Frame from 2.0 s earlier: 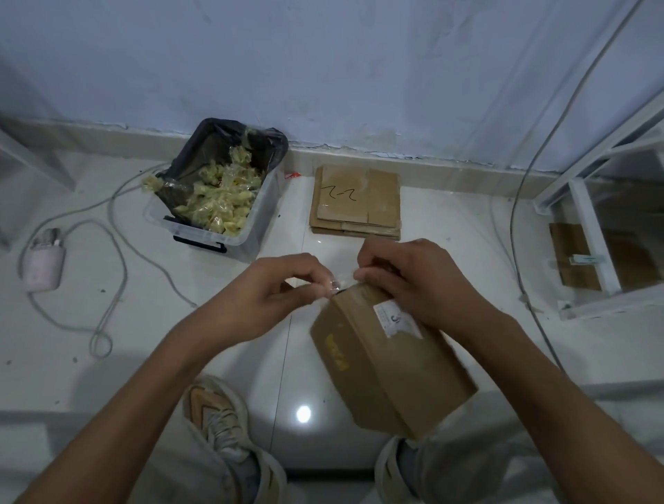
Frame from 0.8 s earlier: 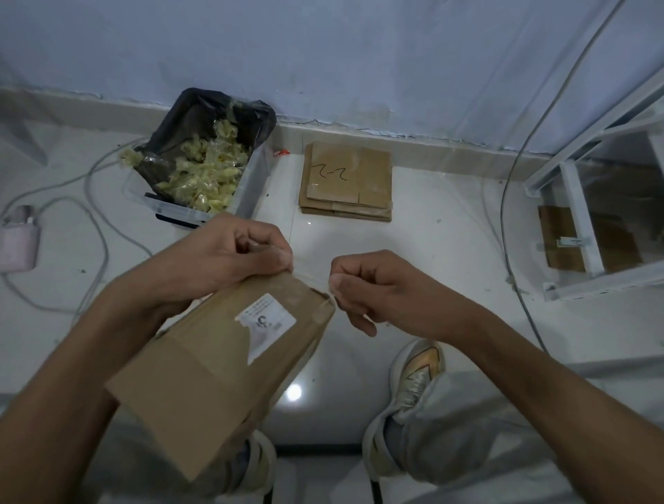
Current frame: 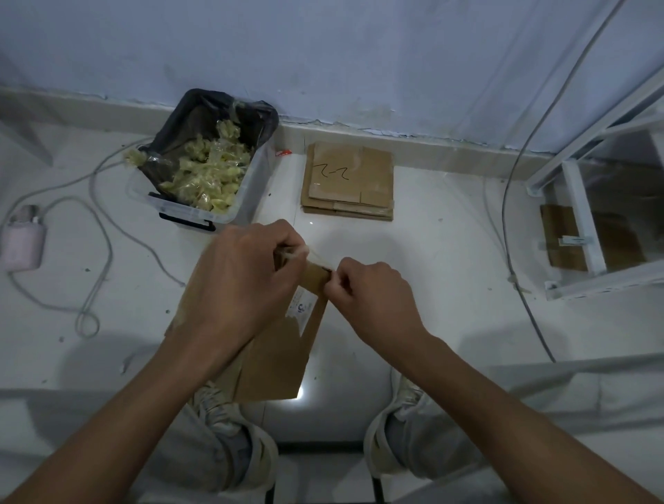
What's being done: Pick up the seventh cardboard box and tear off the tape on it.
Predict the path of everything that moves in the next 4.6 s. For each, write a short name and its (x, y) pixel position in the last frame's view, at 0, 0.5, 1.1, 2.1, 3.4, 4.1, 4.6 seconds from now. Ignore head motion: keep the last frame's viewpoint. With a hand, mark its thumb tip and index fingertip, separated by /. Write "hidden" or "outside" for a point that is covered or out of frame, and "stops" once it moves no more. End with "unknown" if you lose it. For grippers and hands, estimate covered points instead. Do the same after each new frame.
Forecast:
small cardboard box with labels: (272, 348) (245, 331) (291, 322) (327, 326) (304, 306) (266, 311) (184, 278)
strip of clear packing tape: (316, 260) (310, 241) (328, 237) (382, 242) (327, 224) (282, 239) hidden
left hand: (297, 246)/(301, 254) (280, 227)/(284, 237) (333, 279)/(313, 234) (343, 278)/(331, 256) (330, 261)/(297, 223) (267, 251)/(248, 237) (168, 225)/(150, 220)
right hand: (327, 272)/(339, 288) (338, 231)/(337, 261) (338, 232)/(337, 246) (400, 192)/(390, 225) (329, 229)/(336, 239) (287, 224)/(283, 239) (247, 208)/(235, 210)

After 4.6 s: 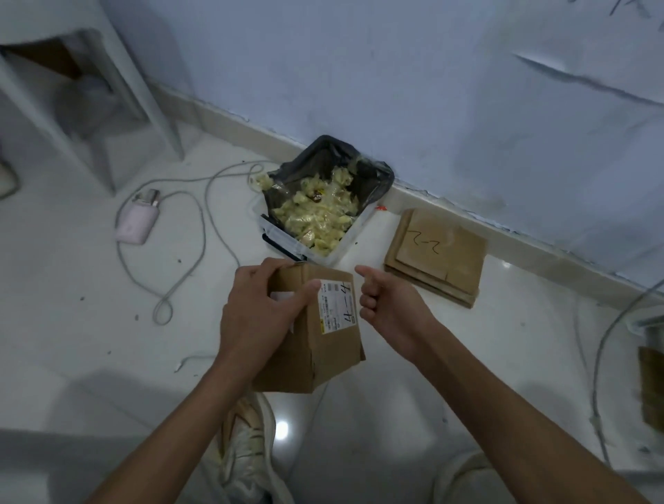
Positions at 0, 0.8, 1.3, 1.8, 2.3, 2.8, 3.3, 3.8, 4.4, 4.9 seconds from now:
small cardboard box with labels: (309, 333) (295, 280) (395, 314) (449, 377) (467, 423) (444, 434) (435, 477) (436, 449) (438, 435) (450, 429)
strip of yellowish clear packing tape: hidden (294, 264) (418, 312) (488, 356) (504, 397) (480, 397) (471, 403) (464, 395) (467, 384) (449, 374)
left hand: (317, 281)/(293, 264) (327, 297)/(262, 231) (422, 381)/(397, 267) (477, 450)/(455, 296) (480, 482)/(487, 331) (455, 463)/(472, 346) (452, 478)/(465, 365) (442, 473)/(464, 358) (457, 386)/(458, 364) (437, 363)/(428, 361)
right hand: (372, 277)/(357, 272) (339, 202)/(338, 182) (415, 334)/(421, 277) (502, 379)/(487, 354) (508, 396)/(500, 396) (491, 398)/(469, 361) (498, 398)/(478, 395) (479, 383)/(471, 386) (489, 381)/(477, 380) (470, 371)/(468, 375)

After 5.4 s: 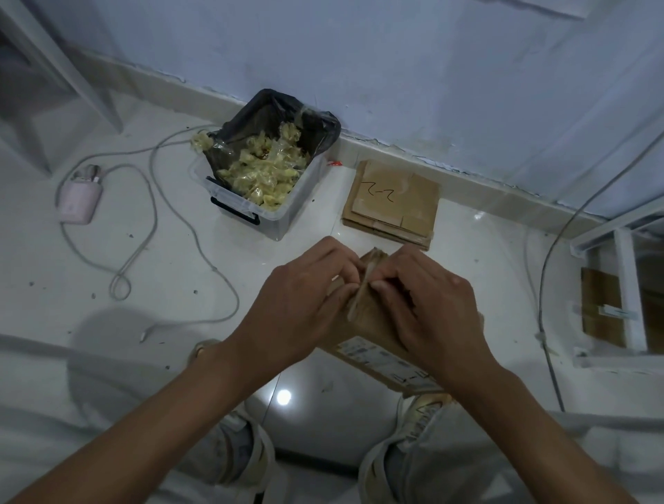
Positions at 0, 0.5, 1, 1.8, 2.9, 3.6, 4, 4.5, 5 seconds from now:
small cardboard box with labels: (365, 330) (369, 331) (365, 352) (345, 350) (334, 311) (330, 332) (319, 336) (325, 322) (326, 297)
strip of yellowish clear packing tape: (361, 286) (360, 293) (360, 295) (367, 288) (360, 298) (352, 304) (340, 324) (347, 305) (362, 277)
left hand: (356, 280)/(355, 285) (354, 289)/(356, 289) (349, 290)/(343, 291) (360, 291)/(349, 285) (354, 362)/(348, 262) (344, 373)/(348, 283) (326, 377)/(342, 289) (329, 370)/(342, 276) (341, 345)/(335, 254)
right hand: (381, 273)/(376, 275) (378, 275)/(371, 280) (376, 283)/(373, 288) (380, 275)/(372, 278) (365, 297)/(363, 295) (361, 316)/(359, 311) (392, 256)/(387, 261) (348, 307)/(351, 305) (371, 266)/(370, 269)

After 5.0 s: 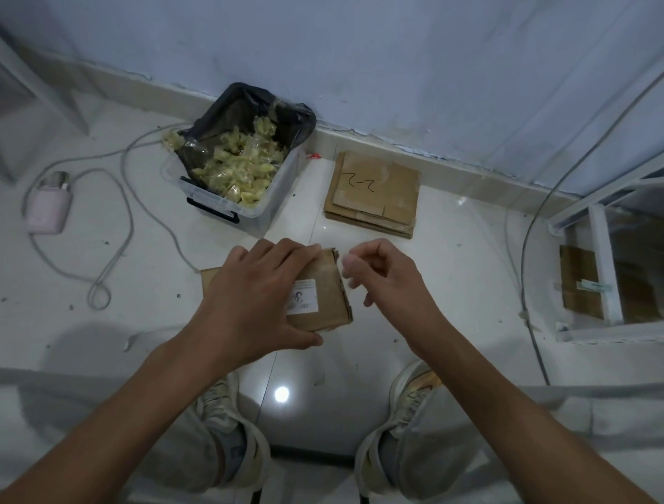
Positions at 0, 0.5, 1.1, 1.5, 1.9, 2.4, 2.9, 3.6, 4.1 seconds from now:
small cardboard box with labels: (306, 293) (335, 293) (350, 276) (343, 277) (342, 283) (336, 262) (344, 255) (335, 257) (314, 370)
strip of yellowish clear packing tape: (341, 270) (360, 270) (385, 253) (363, 247) (357, 257) (406, 224) (416, 219) (387, 234) (331, 283)
left hand: (324, 340)/(314, 249) (334, 347)/(332, 254) (322, 337)/(335, 240) (319, 334)/(330, 246) (317, 342)/(336, 253) (295, 329)/(309, 241) (301, 318)/(314, 228) (319, 324)/(302, 232) (346, 318)/(344, 276)
right hand: (350, 259)/(349, 262) (371, 245)/(366, 262) (401, 222)/(383, 229) (386, 237)/(369, 224) (351, 258)/(371, 253) (451, 204)/(456, 223) (420, 211)/(444, 222) (388, 228)/(390, 205) (342, 285)/(334, 275)

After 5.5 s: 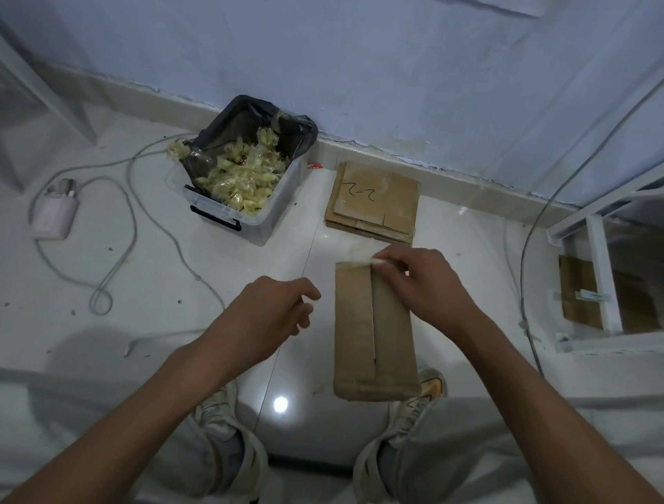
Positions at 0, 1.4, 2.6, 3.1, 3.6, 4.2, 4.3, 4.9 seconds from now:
small cardboard box with labels: (373, 333) (304, 406) (314, 335) (306, 328) (305, 319) (305, 314) (308, 315) (313, 315)
strip of yellowish clear packing tape: (365, 257) (323, 295) (360, 275) (360, 265) (352, 275) (350, 276) (352, 285) (383, 253)
left hand: (300, 301)/(317, 299) (325, 265)/(306, 315) (338, 302)/(318, 266) (332, 297)/(311, 260) (331, 294)/(310, 256) (331, 294)/(312, 253) (331, 300)/(313, 259) (334, 260)/(313, 231)
right hand: (378, 258)/(370, 262) (321, 303)/(334, 304) (381, 265)/(350, 257) (374, 260)/(349, 257) (366, 266)/(365, 270) (344, 282)/(345, 278) (343, 289)/(349, 294) (388, 235)/(376, 248)

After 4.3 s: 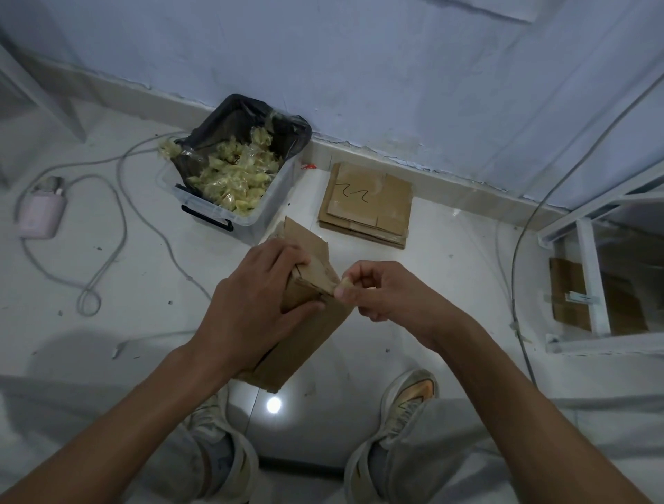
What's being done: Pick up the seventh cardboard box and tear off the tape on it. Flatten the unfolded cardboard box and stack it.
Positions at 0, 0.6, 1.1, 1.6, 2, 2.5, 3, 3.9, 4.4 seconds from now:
small cardboard box with labels: (299, 317) (303, 317) (316, 290) (324, 328) (324, 328) (311, 326) (238, 276) (215, 267) (322, 290)
strip of yellowish clear packing tape: (343, 287) (375, 255) (353, 267) (379, 257) (405, 236) (353, 261) (281, 228) (232, 171) hidden
left hand: (322, 302)/(304, 260) (325, 262)/(304, 232) (327, 305)/(316, 243) (318, 300)/(317, 257) (301, 296)/(306, 252) (312, 302)/(308, 256) (238, 253)/(215, 220) (213, 238)/(184, 218) (316, 249)/(298, 228)
right hand: (334, 291)/(341, 296) (380, 237)/(367, 250) (355, 252)/(347, 269) (375, 239)/(354, 263) (401, 227)/(393, 236) (344, 256)/(355, 267) (283, 232)/(272, 230) (228, 167)/(231, 165) (311, 287)/(355, 243)

